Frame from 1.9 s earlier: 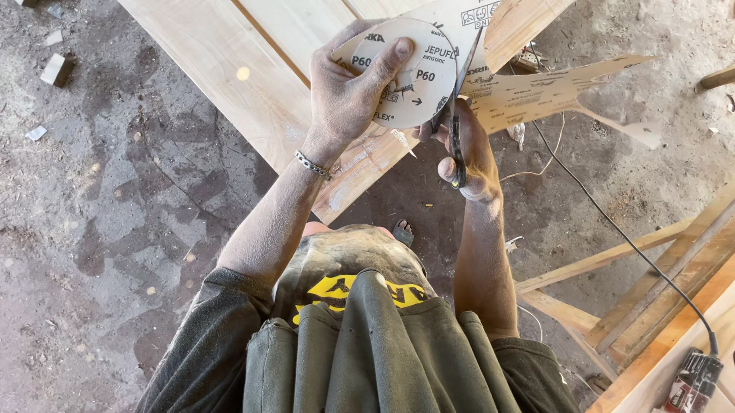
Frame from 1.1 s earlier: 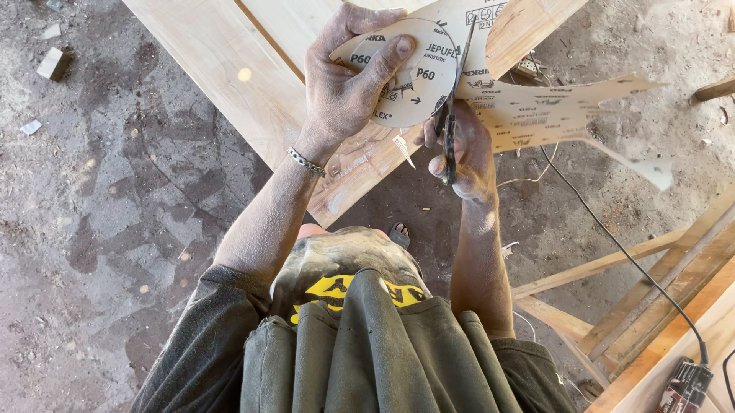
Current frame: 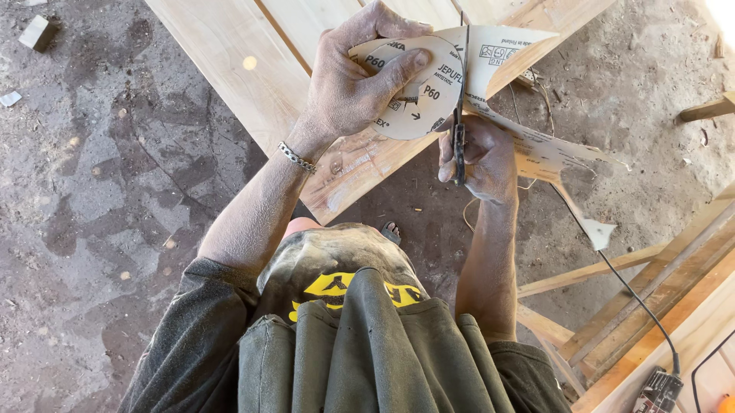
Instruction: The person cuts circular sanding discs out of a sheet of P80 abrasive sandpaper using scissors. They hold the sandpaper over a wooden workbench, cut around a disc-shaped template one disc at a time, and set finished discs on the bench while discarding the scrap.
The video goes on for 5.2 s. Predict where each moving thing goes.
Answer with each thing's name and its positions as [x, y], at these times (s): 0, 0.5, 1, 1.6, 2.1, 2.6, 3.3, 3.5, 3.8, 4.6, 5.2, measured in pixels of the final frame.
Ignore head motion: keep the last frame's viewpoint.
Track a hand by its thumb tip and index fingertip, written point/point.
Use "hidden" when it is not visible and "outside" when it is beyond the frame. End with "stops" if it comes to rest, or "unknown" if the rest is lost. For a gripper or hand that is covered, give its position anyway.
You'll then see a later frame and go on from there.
black-handled scissors: [459, 109] [461, 116] [457, 122] [451, 132] [448, 143] [436, 132] [417, 113] [448, 87] [424, 96] [457, 104] [428, 143]
P60 template disc with center hole: [410, 89] [410, 105] [403, 112] [399, 125] [399, 140] [383, 135] [364, 118] [365, 132] [375, 151] [376, 108] [373, 139]
sandpaper sheet with circular cutouts: [535, 147] [489, 133] [476, 154] [443, 146] [436, 153] [405, 136] [383, 124] [382, 157] [403, 170] [388, 192] [388, 192]
P80 sandpaper disc: hidden hidden hidden hidden hidden hidden hidden hidden hidden [388, 80] [393, 114]
left hand: [423, 60]/[420, 43] [427, 77]/[422, 63] [428, 86]/[418, 75] [423, 108]/[415, 55] [425, 129]/[431, 55] [409, 122]/[414, 47] [382, 107]/[366, 9] [380, 128]/[372, 39] [394, 148]/[382, 63] [377, 92]/[373, 87] [380, 121]/[377, 117]
right hand: [435, 171]/[444, 131] [444, 180]/[443, 123] [445, 183]/[445, 140] [443, 195]/[442, 148] [453, 206]/[441, 164] [434, 181]/[435, 151] [418, 151]/[409, 128] [419, 121]/[417, 102] [404, 131]/[415, 110] [429, 108]/[436, 99] [402, 165]/[405, 151]

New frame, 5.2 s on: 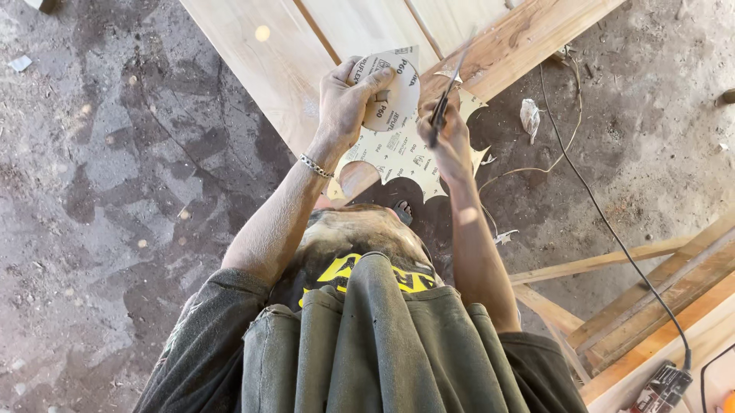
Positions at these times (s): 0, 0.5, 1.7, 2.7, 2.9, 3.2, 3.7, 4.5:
black-handled scissors: [446, 96] [439, 133] [448, 135] [457, 144] [458, 151] [497, 203] [551, 294] [450, 208]
P60 template disc with center hole: [382, 94] [399, 115] [404, 125] [407, 147] [408, 154] [465, 191] [506, 255] [446, 151]
P80 sandpaper disc: [404, 62] [431, 84] hidden hidden hidden hidden hidden hidden
left hand: [389, 71]/[386, 67] [410, 96]/[403, 91] [423, 108]/[417, 101] [427, 138]/[427, 126] [431, 147]/[431, 135] [481, 192]/[486, 182] [515, 259]/[519, 252] [435, 135]/[442, 137]
right hand: [416, 124]/[418, 109] [443, 191]/[420, 141] [447, 188]/[436, 147] [467, 202]/[455, 155] [462, 208]/[456, 162] [495, 257]/[484, 213] [512, 305]/[516, 281] [472, 237]/[419, 221]

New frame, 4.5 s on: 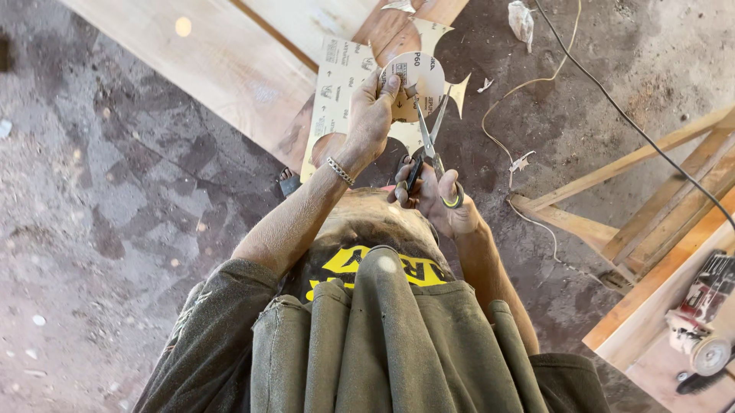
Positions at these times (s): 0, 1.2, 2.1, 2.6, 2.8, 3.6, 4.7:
black-handled scissors: [430, 151] [409, 134] [358, 152] [399, 57] [422, 25] [363, 99] [360, 72]
P60 template disc with center hole: [411, 87] [392, 81] [260, 58] [257, 64] stops
P80 sandpaper disc: hidden hidden hidden [310, 56] [353, 73] [349, 45] [357, 55]
left hand: [397, 73]/[406, 72] [374, 67]/[385, 69] [234, 34]/[242, 36] [280, 52]/[286, 48] [324, 69]/[336, 62] [328, 43]/[334, 50] [339, 54]/[336, 53]
right hand: [459, 178]/[403, 174] [441, 153]/[389, 166] [370, 146]/[347, 164] [365, 98]/[376, 71] [393, 70]/[394, 52] [377, 155]/[351, 117] [367, 140]/[359, 104]

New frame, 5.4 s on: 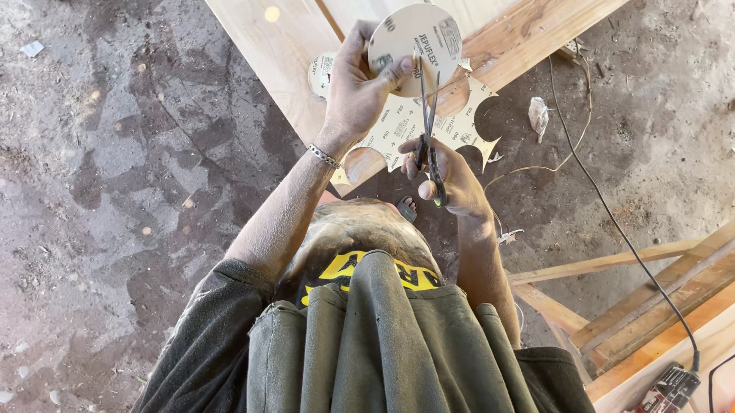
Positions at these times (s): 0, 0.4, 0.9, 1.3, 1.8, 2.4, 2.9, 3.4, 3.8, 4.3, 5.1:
black-handled scissors: [427, 140] [421, 135] [428, 112] [431, 112] [380, 90] outside outside outside outside outside outside
P80 sandpaper disc: [415, 49] [419, 64] [431, 87] [433, 94] [374, 73] outside outside outside outside outside outside
left hand: [411, 60]/[398, 42] [409, 58]/[409, 56] [419, 75]/[408, 83] [422, 83]/[411, 92] [360, 64]/[354, 57] outside outside outside outside outside outside
right hand: [426, 195]/[403, 147] [416, 187]/[400, 142] [408, 166]/[412, 133] [417, 168]/[416, 133] [375, 149]/[375, 124] [29, 240]/[25, 210] outside outside outside outside outside

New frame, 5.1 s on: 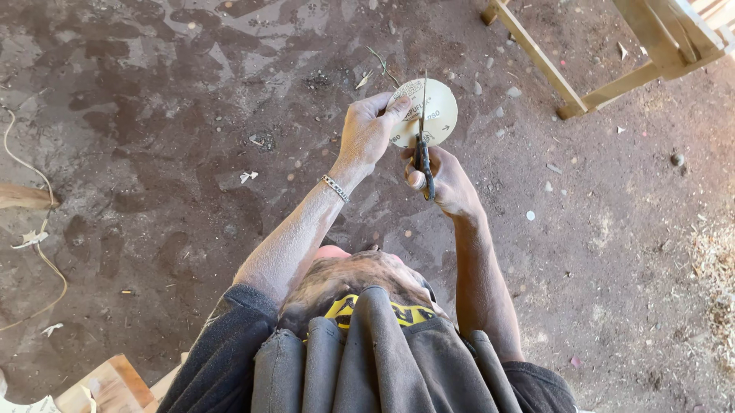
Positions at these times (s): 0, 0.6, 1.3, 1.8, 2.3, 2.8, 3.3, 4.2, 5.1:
black-handled scissors: [421, 140] [362, 123] [305, 122] [324, 146] [342, 164] [337, 166] [338, 175] [333, 177] [331, 170]
P80 sandpaper disc: [421, 112] [356, 103] [296, 101] [312, 112] [326, 143] [326, 154] [310, 151] [308, 149] [317, 153]
left hand: [407, 98]/[411, 115] [341, 90]/[350, 95] [274, 97]/[284, 98] [289, 105]/[287, 101] [300, 135]/[304, 136] [303, 148]/[305, 149] [292, 146]/[283, 147] [282, 150]/[287, 149] [301, 154]/[302, 151]
right hand: [411, 178]/[404, 159] [347, 161]/[356, 148] [293, 163]/[304, 146] [330, 199]/[316, 159] [352, 212]/[341, 185] [358, 215]/[344, 191] [361, 222]/[339, 188] [355, 224]/[329, 189] [350, 212]/[342, 190]

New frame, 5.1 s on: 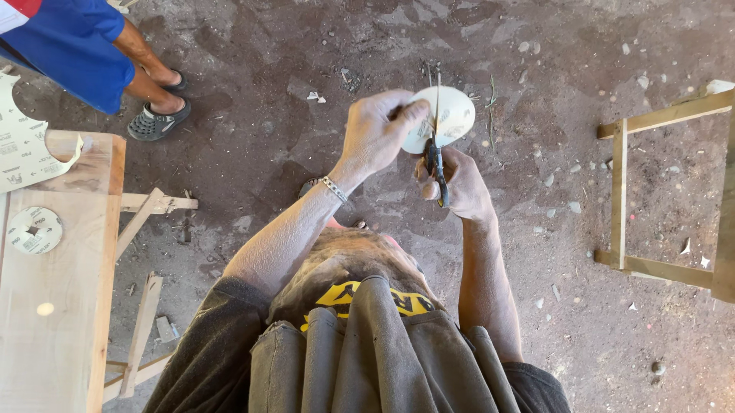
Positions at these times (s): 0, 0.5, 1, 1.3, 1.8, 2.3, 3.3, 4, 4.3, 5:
black-handled scissors: [434, 142] [433, 139] [410, 156] [376, 165] [212, 192] [138, 205] [209, 187] [206, 182] [218, 175] [210, 197]
P80 sandpaper disc: [435, 119] [432, 120] [345, 67] [356, 79] [191, 139] [131, 164] [197, 166] [204, 158] [212, 154] [196, 162]
left hand: [424, 108]/[423, 109] [422, 109]/[421, 107] [340, 65]/[320, 43] [348, 75]/[337, 61] [166, 135]/[183, 134] [96, 164]/[126, 162] [170, 164]/[194, 168] [182, 161]/[200, 165] [191, 155]/[208, 164] [165, 151]/[184, 143]
right hand: [425, 187]/[422, 167] [424, 180]/[418, 165] [419, 205]/[389, 168] [369, 224]/[359, 174] [186, 241]/[215, 201] [115, 258]/[155, 215] [184, 253]/[222, 211] [184, 244]/[213, 193] [196, 237]/[224, 189] [185, 257]/[216, 201]

